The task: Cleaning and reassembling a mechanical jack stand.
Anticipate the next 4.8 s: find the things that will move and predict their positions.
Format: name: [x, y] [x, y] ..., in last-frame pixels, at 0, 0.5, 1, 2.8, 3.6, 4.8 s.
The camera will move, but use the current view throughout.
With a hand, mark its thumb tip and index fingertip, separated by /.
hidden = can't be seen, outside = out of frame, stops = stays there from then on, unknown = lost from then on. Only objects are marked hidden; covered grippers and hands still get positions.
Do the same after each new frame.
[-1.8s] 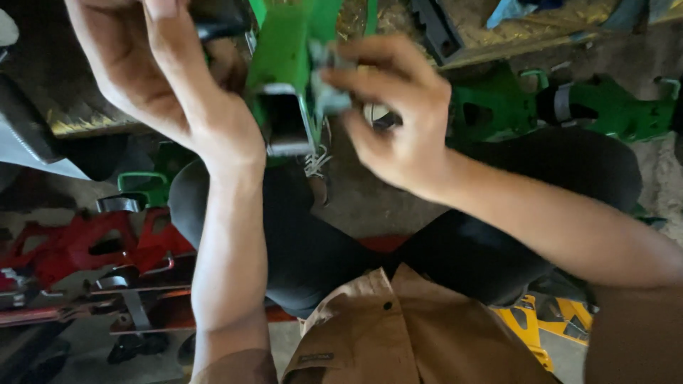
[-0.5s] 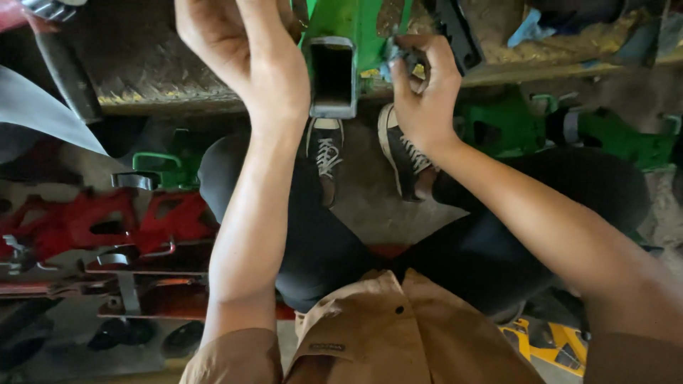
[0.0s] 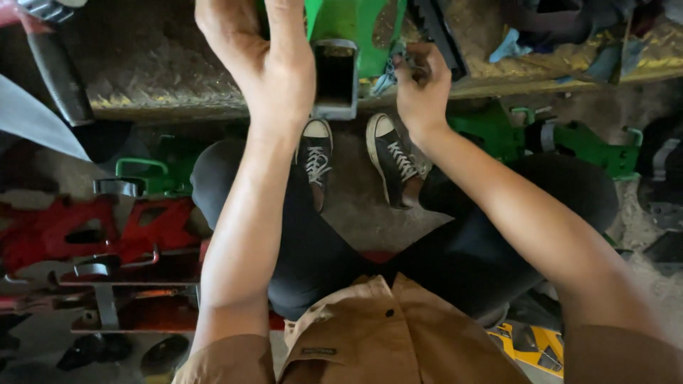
green jack stand base: [350, 23] [353, 36] [340, 41] [323, 23] outside [288, 4]
small blue-grey rag: [393, 69] [416, 17] [418, 15] outside [344, 29] outside
left hand: outside outside [310, 17]/[299, 26] outside/[266, 21] outside/[263, 16] outside/[258, 2]
right hand: [397, 61]/[401, 55] [414, 19]/[418, 7] outside outside [383, 51]/[346, 18] outside

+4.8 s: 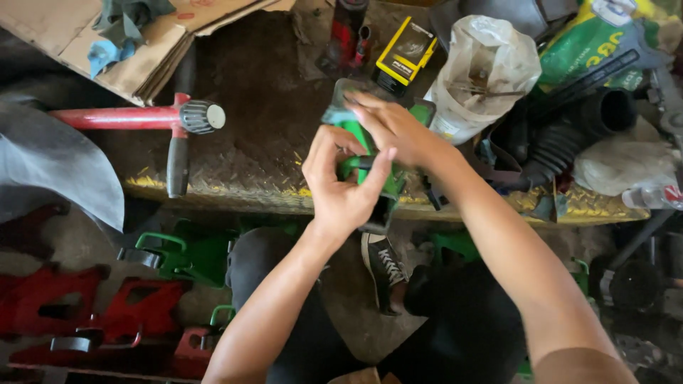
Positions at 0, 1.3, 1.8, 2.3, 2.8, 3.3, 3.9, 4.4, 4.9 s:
green jack stand base: [374, 151] [384, 137] [383, 143] [387, 144] stops
small blue-grey rag: [339, 114] [385, 157] [403, 144] [429, 117] [418, 139] [407, 134] [409, 148] [406, 171] [389, 200]
left hand: [387, 146]/[359, 148] [372, 140]/[360, 152] [369, 138]/[357, 152] [369, 138]/[357, 151] [367, 135]/[356, 148] [362, 134]/[353, 146] [362, 134]/[352, 145] [365, 136]/[355, 147] [369, 136]/[359, 147]
right hand: [360, 114]/[348, 101] [392, 155]/[390, 142] [400, 145]/[396, 134] [427, 118]/[431, 107] [420, 132]/[423, 130] [407, 130]/[415, 131] [415, 134]/[422, 139] [409, 162]/[413, 164] [396, 192]/[397, 186]

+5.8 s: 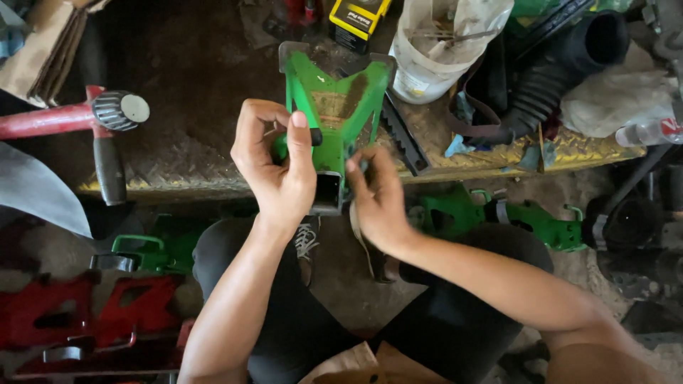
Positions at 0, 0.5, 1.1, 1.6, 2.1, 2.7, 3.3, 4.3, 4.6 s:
green jack stand base: [332, 117] [333, 119] [331, 126] [336, 114] [335, 110] [320, 106] [321, 111] [335, 104] [321, 115]
small blue-grey rag: [354, 171] [349, 206] [367, 137] hidden hidden hidden hidden [392, 87] [366, 93]
left hand: [297, 112]/[291, 127] [302, 120]/[294, 129] [305, 119]/[293, 126] [327, 127]/[308, 110] [323, 127]/[303, 99] [310, 162]/[305, 151] [364, 172]/[266, 144] [375, 221]/[356, 150] [364, 223]/[339, 153]
right hand: [351, 163]/[352, 163] [346, 208]/[358, 203] [363, 138]/[365, 138] [376, 89]/[362, 102] [355, 90]/[360, 102] [348, 77]/[354, 85] [385, 78]/[364, 77] [388, 96]/[356, 107] [373, 101]/[341, 117]

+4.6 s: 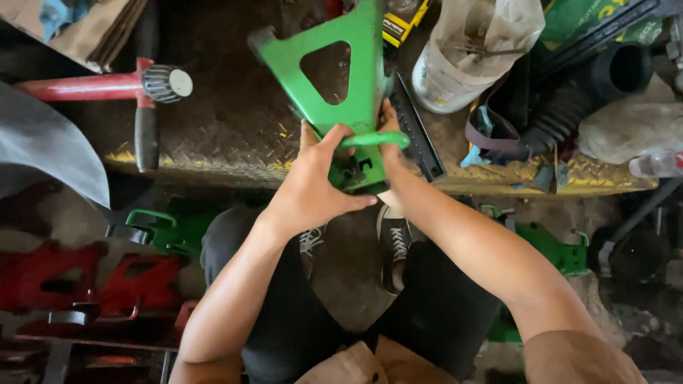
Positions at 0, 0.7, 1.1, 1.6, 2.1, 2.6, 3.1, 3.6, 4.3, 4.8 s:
green jack stand base: [341, 101] [334, 111] [339, 113] [341, 113] [326, 116] [334, 116] [330, 128] [325, 131] [318, 136] [311, 139]
small blue-grey rag: [384, 91] hidden hidden hidden [424, 122] [356, 127] [364, 114] [384, 69] [339, 83] [293, 77]
left hand: [373, 203]/[358, 133] [375, 202]/[352, 137] [377, 207]/[339, 133] [376, 196]/[333, 124] [378, 192]/[342, 143] [345, 199]/[342, 152] [345, 217]/[355, 162] [339, 228]/[355, 182] [336, 229]/[358, 199] [339, 226]/[359, 208]
right hand: [390, 100]/[358, 110] [380, 112]/[348, 124] [383, 117]/[347, 128] [385, 117]/[341, 129] [405, 92]/[403, 93] [365, 134]/[352, 112] [365, 114]/[359, 110] [383, 82]/[377, 60] [347, 90]/[341, 74] [298, 90]/[288, 70]

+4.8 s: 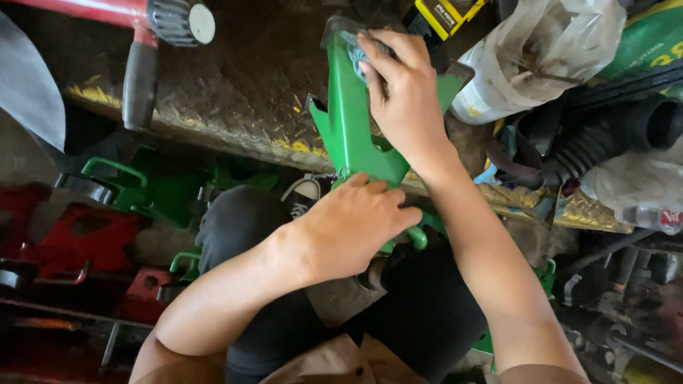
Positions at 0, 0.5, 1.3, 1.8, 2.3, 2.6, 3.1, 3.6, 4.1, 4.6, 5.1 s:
green jack stand base: [363, 133] [353, 135] [381, 136] [382, 125] stops
small blue-grey rag: [361, 55] [332, 50] [401, 165] [370, 137] hidden hidden hidden [422, 155] [417, 203] [422, 167] [442, 168]
left hand: [372, 237]/[400, 223] [369, 231]/[404, 211] [370, 220]/[405, 200] [374, 227]/[449, 158] [364, 228]/[450, 132] [368, 227]/[448, 129] [372, 240]/[434, 123] [369, 245]/[416, 132] [378, 235]/[414, 160] [375, 238]/[415, 165] [379, 236]/[415, 167]
right hand: [361, 72]/[358, 46] [347, 76]/[332, 51] [408, 178]/[390, 157] [395, 175]/[384, 151] [385, 207]/[385, 167] [382, 202]/[382, 166] [394, 197]/[389, 165] [408, 188]/[407, 133] [421, 217]/[401, 180] [415, 198]/[413, 154] [442, 195]/[429, 158]

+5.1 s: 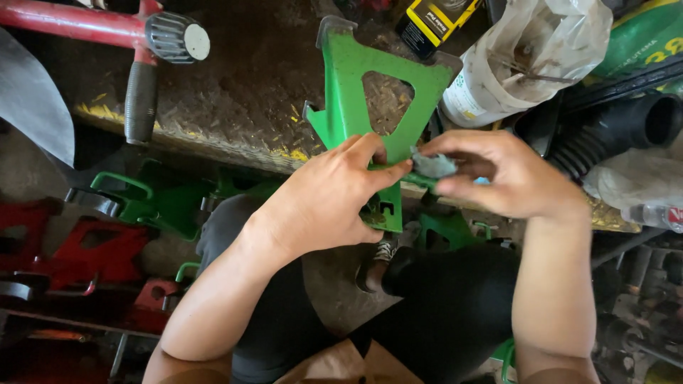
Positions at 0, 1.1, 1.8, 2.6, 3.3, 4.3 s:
green jack stand base: [378, 124] [380, 122] [379, 106] [383, 109] [397, 108] [393, 103]
small blue-grey rag: [435, 166] [435, 171] [419, 174] [399, 177] [381, 197] hidden
left hand: [376, 235]/[409, 165] [376, 231]/[399, 144] [366, 213]/[418, 85] [386, 208]/[416, 74] [384, 207]/[417, 76] [373, 192]/[417, 77]
right hand: [437, 193]/[423, 158] [435, 180]/[416, 146] [373, 202]/[362, 175] [408, 185]/[400, 156] [398, 218]/[382, 172] [380, 215]/[384, 165]

